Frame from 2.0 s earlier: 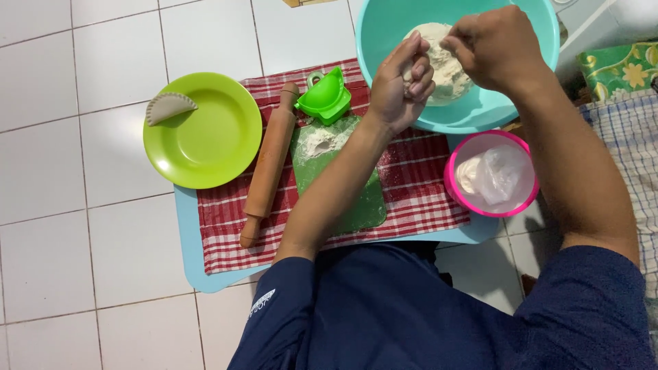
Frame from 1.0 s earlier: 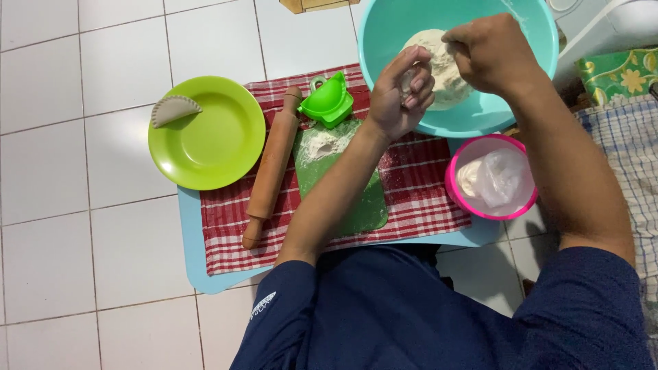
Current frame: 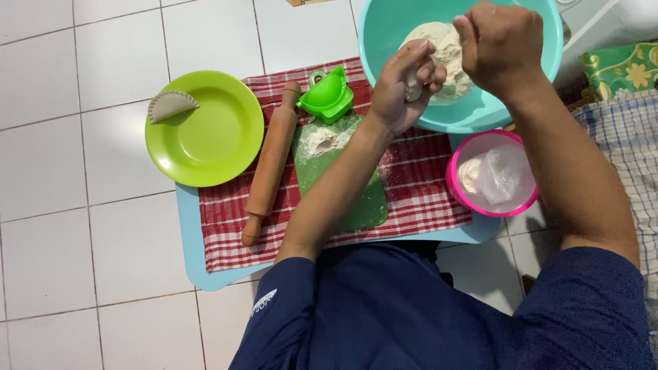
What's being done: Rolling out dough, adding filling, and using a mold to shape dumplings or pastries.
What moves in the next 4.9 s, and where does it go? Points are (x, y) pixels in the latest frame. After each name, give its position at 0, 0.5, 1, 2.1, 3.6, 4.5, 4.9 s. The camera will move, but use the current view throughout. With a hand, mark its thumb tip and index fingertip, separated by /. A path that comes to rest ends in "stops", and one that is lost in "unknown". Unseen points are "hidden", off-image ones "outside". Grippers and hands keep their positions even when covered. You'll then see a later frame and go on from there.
small piece of dough: (413, 84) (430, 91) (395, 106) (331, 158) (358, 146) (378, 179) (345, 178)
left hand: (423, 44)/(432, 49) (452, 68)/(456, 34) (408, 72)/(413, 61) (297, 124)/(345, 110) (335, 148)/(348, 127) (336, 168)/(340, 163) (358, 187)/(357, 175)
right hand: (462, 18)/(471, 29) (479, 58)/(470, 11) (407, 202)/(425, 154) (321, 184)/(324, 138) (348, 146)/(350, 129) (365, 167)/(368, 195) (328, 187)/(336, 163)

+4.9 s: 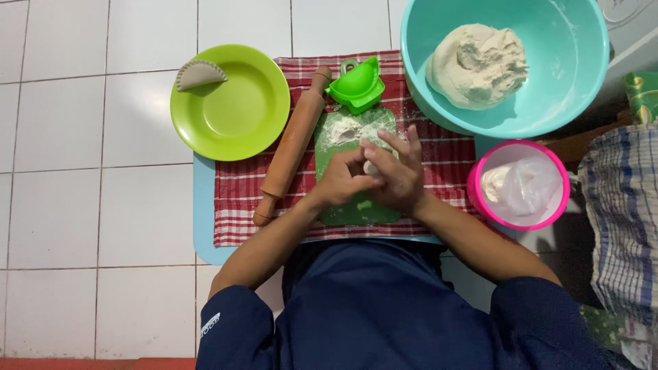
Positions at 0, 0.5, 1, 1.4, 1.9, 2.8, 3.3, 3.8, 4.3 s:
small piece of dough: (372, 168) (344, 169) (341, 166) (342, 156) (338, 158) (343, 167) stops
left hand: (384, 178)/(384, 166) (357, 142)/(360, 170) (349, 141)/(345, 174) (342, 135)/(354, 143) (359, 143)/(365, 141) (356, 148)/(362, 153) (358, 149)/(361, 156) (348, 142)/(357, 158) (364, 160)/(361, 164)
right hand: (354, 174)/(367, 150) (391, 150)/(383, 143) (388, 140)/(388, 139) (408, 133)/(398, 142) (406, 128)/(400, 132) (407, 145)/(399, 167) (408, 136)/(393, 140) (404, 139)/(392, 136) (359, 188)/(362, 166)

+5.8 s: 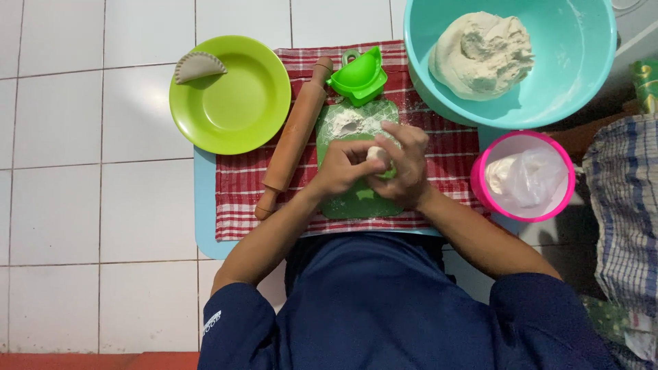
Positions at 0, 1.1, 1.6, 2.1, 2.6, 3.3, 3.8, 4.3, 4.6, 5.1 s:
small piece of dough: (376, 157) (408, 156) (390, 161) (369, 160) (344, 159) (347, 159) (347, 154) (357, 160) (357, 159) (363, 157)
left hand: (382, 162)/(388, 146) (369, 144)/(369, 146) (378, 153)/(379, 132) (382, 170)/(387, 141) (356, 138)/(348, 165) (343, 135)/(366, 147) (366, 144)/(367, 129) (362, 135)/(370, 152) (371, 151)/(365, 149) (380, 160)/(383, 153)
right hand: (366, 163)/(370, 140) (392, 137)/(394, 161) (370, 173)/(376, 160) (365, 168)/(365, 148) (363, 176)/(369, 142) (372, 168)/(374, 140) (369, 170)/(371, 142) (353, 182)/(365, 145) (352, 179)/(363, 144) (357, 173)/(365, 142)

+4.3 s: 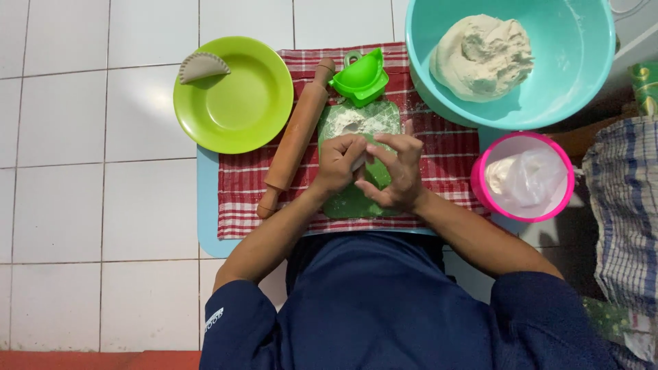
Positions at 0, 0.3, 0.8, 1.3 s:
small piece of dough: (357, 161) (357, 160) (363, 158) (341, 154)
left hand: (362, 136)/(369, 153) (371, 152)/(365, 151) (379, 162)/(382, 154) (366, 138)/(357, 158)
right hand: (353, 183)/(365, 147) (352, 180)/(362, 145) (357, 174)/(365, 144) (395, 148)/(391, 154)

